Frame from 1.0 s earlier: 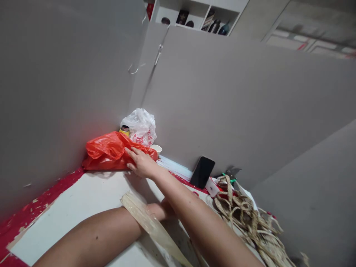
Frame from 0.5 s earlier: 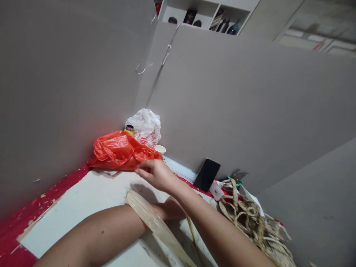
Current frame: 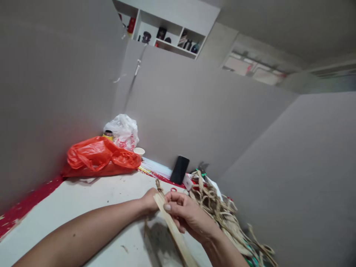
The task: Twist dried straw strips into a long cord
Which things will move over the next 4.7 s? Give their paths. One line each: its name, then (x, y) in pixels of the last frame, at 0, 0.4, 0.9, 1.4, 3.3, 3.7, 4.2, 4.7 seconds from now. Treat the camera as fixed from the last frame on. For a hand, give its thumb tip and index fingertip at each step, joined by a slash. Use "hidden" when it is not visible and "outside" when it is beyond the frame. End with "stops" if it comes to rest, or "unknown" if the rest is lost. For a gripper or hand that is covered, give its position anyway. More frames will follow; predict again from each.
flat dried straw strip: (174, 230) (164, 243) (160, 252) (159, 255) (106, 185) (94, 194) stops
right hand: (161, 204)/(164, 205) (168, 213)/(171, 217) (167, 207)/(167, 215) (167, 209)/(169, 215) (111, 173)/(111, 180) (173, 193)/(171, 195) (172, 200)/(172, 202) (173, 201)/(173, 197)

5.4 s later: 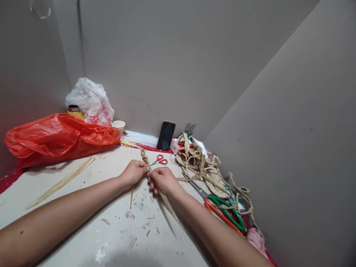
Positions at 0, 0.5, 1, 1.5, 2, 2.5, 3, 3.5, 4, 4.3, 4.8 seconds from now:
left hand: (152, 168)/(151, 174) (150, 169)/(149, 171) (150, 168)/(149, 166) (148, 170)/(148, 168) (146, 173)/(148, 175) (145, 168)/(144, 173) (150, 172)/(148, 177) (150, 174)/(148, 179) (151, 175)/(148, 179) (150, 175)/(148, 179) (150, 174)/(145, 176)
right hand: (150, 173)/(151, 180) (148, 172)/(150, 182) (146, 164)/(149, 173) (147, 168)/(149, 174) (147, 171)/(150, 174) (148, 172)/(151, 175) (149, 174)/(152, 177) (149, 176)/(153, 182) (152, 176)/(155, 183) (150, 177)/(150, 184) (148, 179)/(148, 190)

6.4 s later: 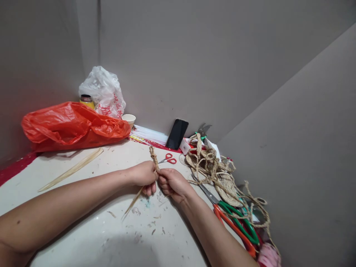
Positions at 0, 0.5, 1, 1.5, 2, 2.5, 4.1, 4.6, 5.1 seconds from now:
left hand: (158, 179)/(161, 184) (157, 163)/(152, 169) (157, 170)/(158, 177) (160, 173)/(156, 178) (158, 173)/(155, 176) (162, 172)/(155, 173) unknown
right hand: (156, 170)/(166, 179) (158, 172)/(159, 175) (159, 174)/(160, 180) (159, 175)/(162, 183) (157, 177)/(158, 188) (168, 161)/(170, 173) (154, 175)/(164, 182) (157, 172)/(161, 179) (160, 171)/(161, 178)

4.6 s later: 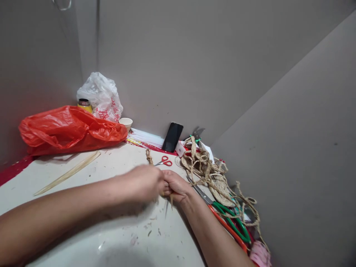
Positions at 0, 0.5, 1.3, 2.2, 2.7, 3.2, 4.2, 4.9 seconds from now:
twisted straw cord: (151, 162) (154, 168) (153, 169) (154, 169) (151, 167) (151, 172) (153, 170) (153, 164)
flat dried straw strip: (69, 174) (69, 174) (69, 174) (69, 174) (69, 174) (69, 174) (109, 183) (139, 195)
left hand: (158, 189)/(154, 196) (157, 176)/(154, 180) (157, 176)/(151, 182) (159, 177)/(152, 178) (156, 181)/(152, 182) (146, 173)/(145, 178) (121, 166)/(117, 161) (154, 176)/(147, 175)

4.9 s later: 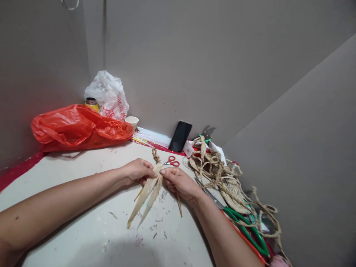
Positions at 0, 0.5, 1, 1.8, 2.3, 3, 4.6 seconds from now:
twisted straw cord: (159, 163) (157, 165) (160, 172) (157, 166) (160, 165) (157, 165) (156, 167)
flat dried straw strip: (144, 195) (150, 200) (159, 192) (82, 165) stops
left hand: (160, 176)/(153, 174) (158, 176)/(155, 176) (167, 170)/(162, 172) (140, 162)/(137, 170) (160, 168)/(159, 173) (158, 169)/(157, 172) (155, 175)/(154, 176)
right hand: (160, 171)/(169, 180) (156, 172)/(165, 181) (157, 174)/(164, 182) (155, 172)/(164, 181) (156, 173)/(158, 180) (158, 171)/(159, 180) (155, 175)/(156, 185)

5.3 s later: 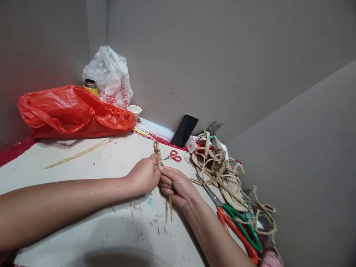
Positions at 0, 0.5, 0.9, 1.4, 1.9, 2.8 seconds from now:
right hand: (158, 167)/(163, 175) (163, 167)/(164, 172) (161, 171)/(162, 178) (159, 174)/(162, 182) (161, 174)/(165, 184) (157, 182)/(156, 189)

